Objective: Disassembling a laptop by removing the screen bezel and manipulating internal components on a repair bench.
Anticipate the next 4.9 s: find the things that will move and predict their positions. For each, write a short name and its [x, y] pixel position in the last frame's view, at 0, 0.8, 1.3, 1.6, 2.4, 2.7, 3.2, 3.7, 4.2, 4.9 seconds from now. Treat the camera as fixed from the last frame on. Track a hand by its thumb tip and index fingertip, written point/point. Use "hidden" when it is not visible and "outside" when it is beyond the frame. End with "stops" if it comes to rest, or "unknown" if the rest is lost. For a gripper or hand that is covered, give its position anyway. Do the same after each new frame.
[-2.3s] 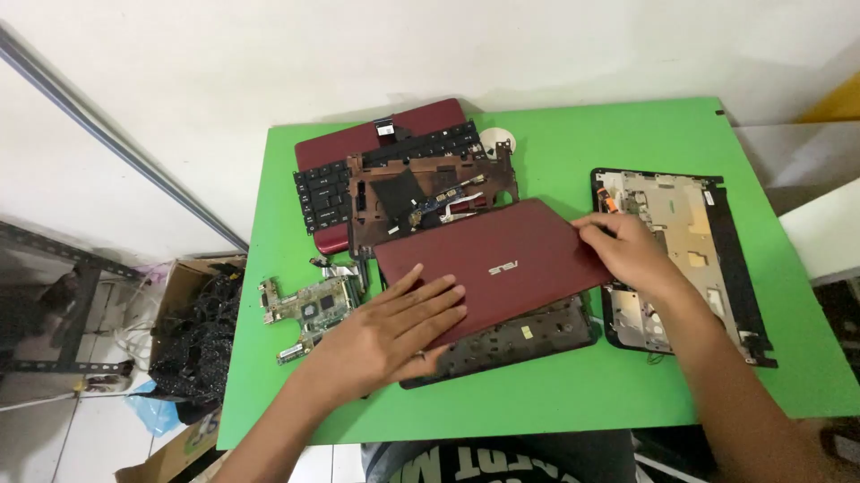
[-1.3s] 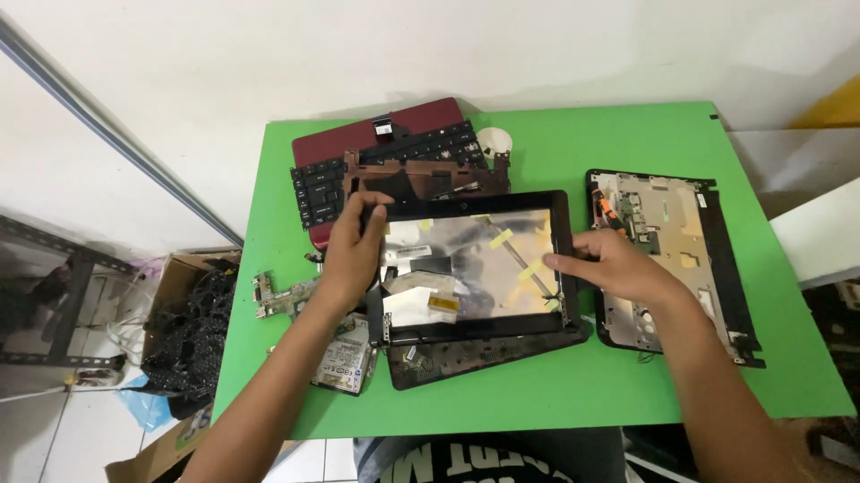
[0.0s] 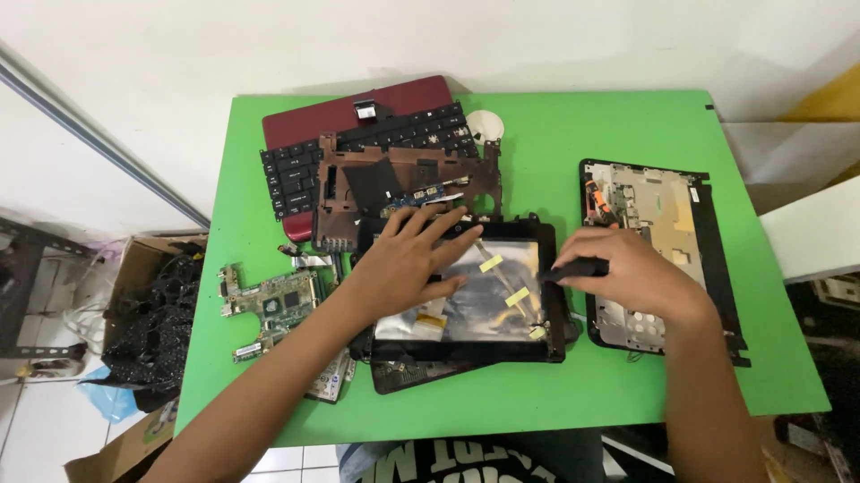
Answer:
small black cloth: [578, 270] [556, 219] [563, 233] [564, 245] [575, 309] [575, 308] [569, 281] [571, 267] [565, 229] [563, 204]
left hand: [466, 279]/[479, 233] [463, 278]/[475, 230] [465, 278]/[488, 260] [463, 275]/[486, 258] [465, 270]/[490, 247] [465, 269]/[489, 246] [466, 269]/[490, 247] [465, 269]/[488, 246] [464, 267]/[487, 241] [429, 243]/[442, 203]
right hand: [568, 279]/[553, 271] [549, 230]/[546, 208] [555, 243]/[543, 230] [552, 256]/[541, 238] [571, 332]/[562, 324] [569, 323]/[562, 324] [559, 299]/[539, 281] [564, 285]/[550, 274] [560, 234]/[546, 222] [552, 209]/[545, 194]

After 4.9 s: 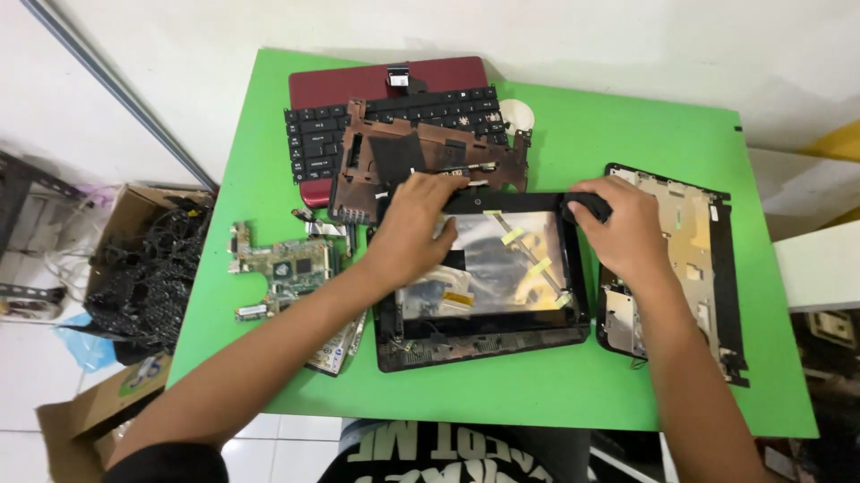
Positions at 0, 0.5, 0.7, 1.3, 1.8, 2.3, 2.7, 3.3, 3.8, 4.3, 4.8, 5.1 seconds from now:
small black cloth: [587, 204] [496, 208] [516, 206] [514, 203] [512, 206] [511, 212] [497, 205] [465, 216] [482, 223] [489, 232] [486, 219] [496, 221]
left hand: [448, 226]/[468, 187] [446, 222]/[467, 192] [448, 222]/[468, 200] [448, 223]/[477, 205] [455, 227]/[477, 209] [453, 229]/[473, 208] [477, 236]/[482, 189] [446, 191]/[448, 203] [469, 239]/[475, 214] [481, 243]/[487, 225] [470, 223]/[475, 220] [491, 242]/[497, 238]
right hand: [576, 207]/[571, 192] [490, 210]/[483, 197] [504, 207]/[508, 192] [503, 204]/[505, 188] [500, 205]/[505, 187] [500, 211]/[502, 198] [496, 212]/[493, 180] [478, 263]/[477, 227] [494, 231]/[496, 213] [496, 227]/[513, 225] [485, 234]/[489, 193] [496, 221]/[481, 206]

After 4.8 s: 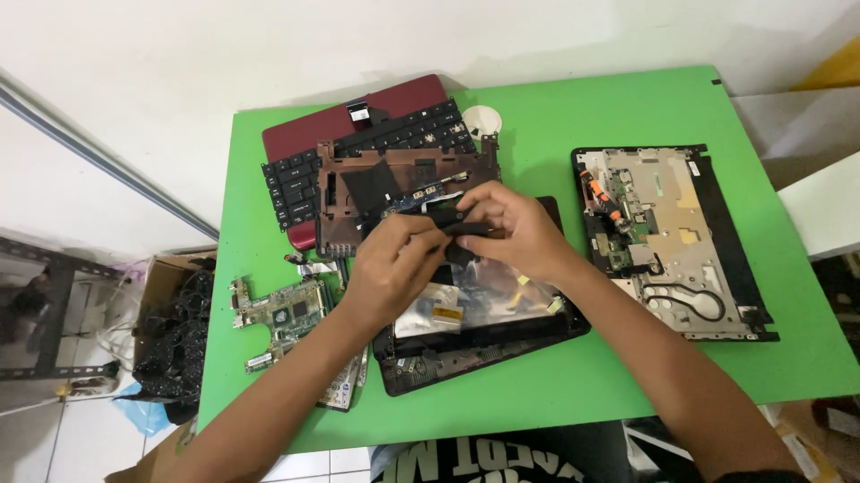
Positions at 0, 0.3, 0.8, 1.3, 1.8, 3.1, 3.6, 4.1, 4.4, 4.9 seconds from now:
small black cloth: [460, 232] [467, 233] [516, 180] [495, 218] [501, 221] [481, 229] [487, 223] [490, 226] [490, 222] [389, 234]
left hand: [441, 240]/[444, 236] [462, 255]/[466, 250] [428, 240]/[431, 216] [426, 243]/[429, 223] [427, 245]/[428, 224] [417, 235]/[403, 217] [391, 239]/[385, 220] [395, 246]/[381, 229] [389, 250]/[376, 230] [392, 253]/[378, 226]
right hand: [464, 245]/[460, 205] [470, 231]/[453, 220] [510, 184]/[496, 158] [498, 222]/[484, 215] [510, 229]/[501, 223] [481, 238]/[467, 218] [487, 230]/[472, 214] [496, 231]/[483, 221] [494, 228]/[482, 219] [402, 235]/[396, 228]

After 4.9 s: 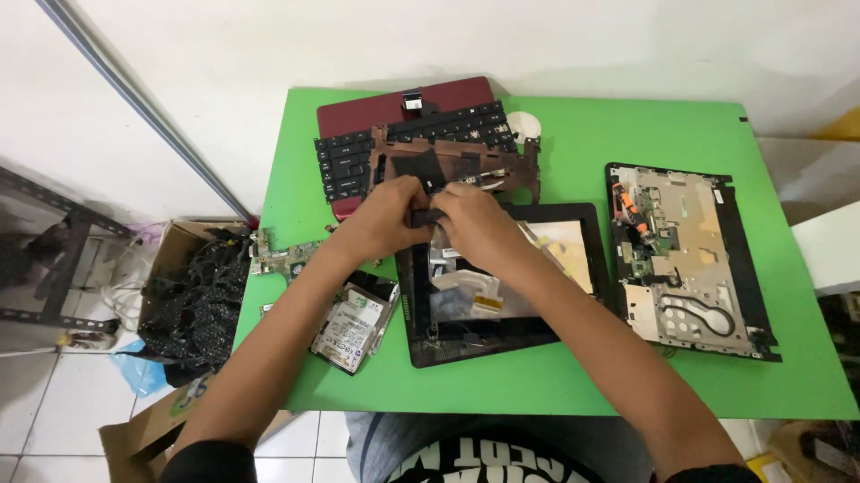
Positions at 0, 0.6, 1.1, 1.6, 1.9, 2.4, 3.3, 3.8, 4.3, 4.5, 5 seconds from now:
small black cloth: [429, 217] [421, 213] [422, 236] [422, 260] [423, 276] [422, 301] [439, 280] [455, 317] [498, 282] [490, 276] hidden
white display ribbon cable with amber tab: [474, 287] [474, 287] [474, 287] [474, 287] [474, 287] [474, 287] [474, 287] [474, 287] [455, 296] [447, 300] [466, 272]
left hand: [430, 235]/[420, 208] [416, 227]/[422, 196] [416, 214]/[420, 211] [427, 225]/[422, 213] [426, 220]/[431, 208] [426, 220]/[433, 214] [428, 220]/[430, 220] [446, 239]/[455, 224] [474, 348]/[478, 310] [467, 319]/[464, 309] [463, 281]/[452, 276]
right hand: [441, 220]/[436, 213] [431, 213]/[420, 206] [418, 245]/[408, 245] [437, 246]/[423, 243] [428, 267]/[411, 268] [432, 288]/[412, 295] [445, 273]/[427, 275] [462, 314]/[448, 313] [495, 281]/[480, 273] [492, 274]/[481, 261] [455, 310]/[445, 310]

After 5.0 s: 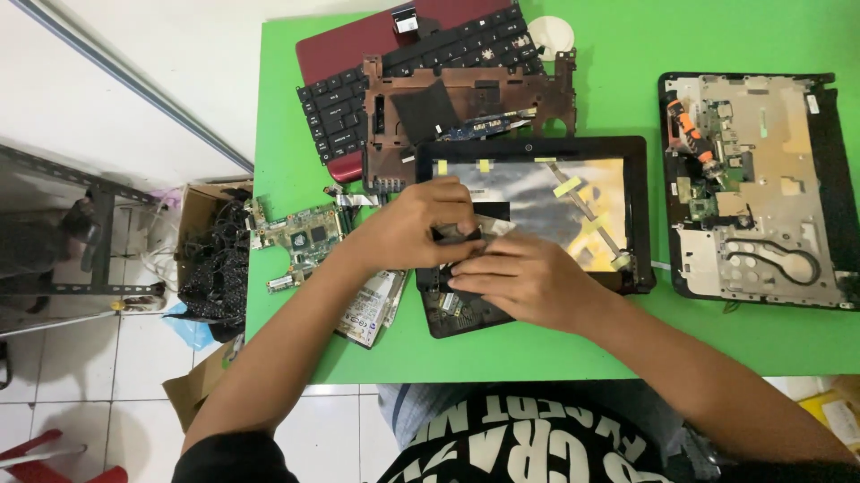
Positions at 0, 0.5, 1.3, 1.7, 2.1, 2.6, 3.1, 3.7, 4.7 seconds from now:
small black cloth: hidden hidden [508, 301] [513, 300] [517, 299] [523, 298] [533, 301] [560, 278] [558, 241]
white display ribbon cable with amber tab: [484, 229] [486, 232] [491, 230] [494, 235] [494, 245] [501, 250] [501, 252] [502, 254] [490, 254]
left hand: [481, 242]/[467, 238] [483, 241]/[462, 240] [486, 247]/[468, 246] [488, 255]/[469, 249] [497, 265]/[474, 252] [497, 302]/[473, 259] [498, 306]/[481, 259] [494, 304]/[475, 261] [486, 251]/[496, 246]
right hand: [472, 278]/[460, 280] [468, 282]/[455, 289] [493, 290]/[484, 295] [496, 287]/[497, 293] [521, 282]/[506, 283] [526, 305]/[522, 304] [532, 310]/[521, 300] [557, 286]/[542, 273] [559, 253]/[552, 235]

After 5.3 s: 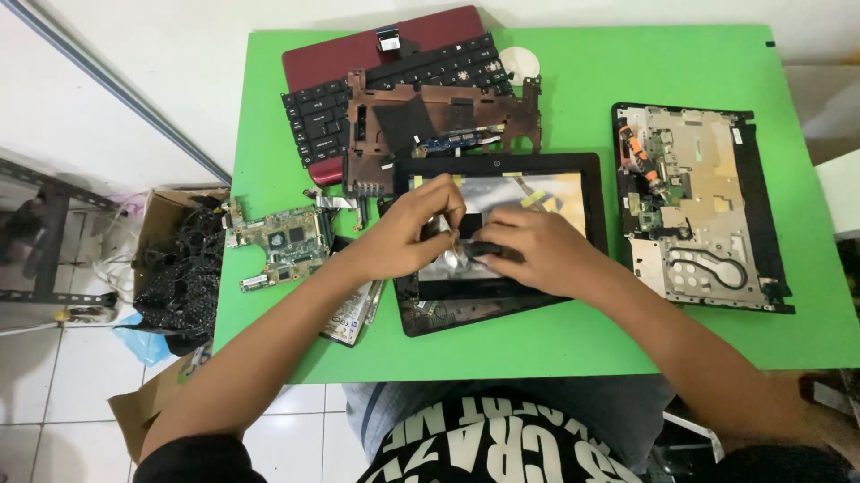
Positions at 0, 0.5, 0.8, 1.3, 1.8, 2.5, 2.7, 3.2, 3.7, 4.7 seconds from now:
small black cloth: [486, 250] [460, 272] [444, 271] [476, 267] [522, 235] [514, 194] [509, 183] [581, 197] [586, 221] [543, 260]
white display ribbon cable with amber tab: [451, 235] [448, 224] [443, 219] [443, 218] [477, 258] stops
left hand: [450, 229]/[453, 231] [445, 222]/[463, 214] [443, 219]/[467, 200] [443, 214]/[464, 198] [479, 258]/[492, 238] [481, 246]/[484, 244] stops
right hand: [485, 258]/[484, 244] [457, 282]/[447, 268] [440, 276]/[431, 262] [478, 273]/[460, 264] [515, 251]/[503, 235] [511, 206]/[507, 186] [507, 193]/[505, 174] [571, 216]/[563, 203] [586, 238]/[590, 239] [549, 275]/[542, 269]

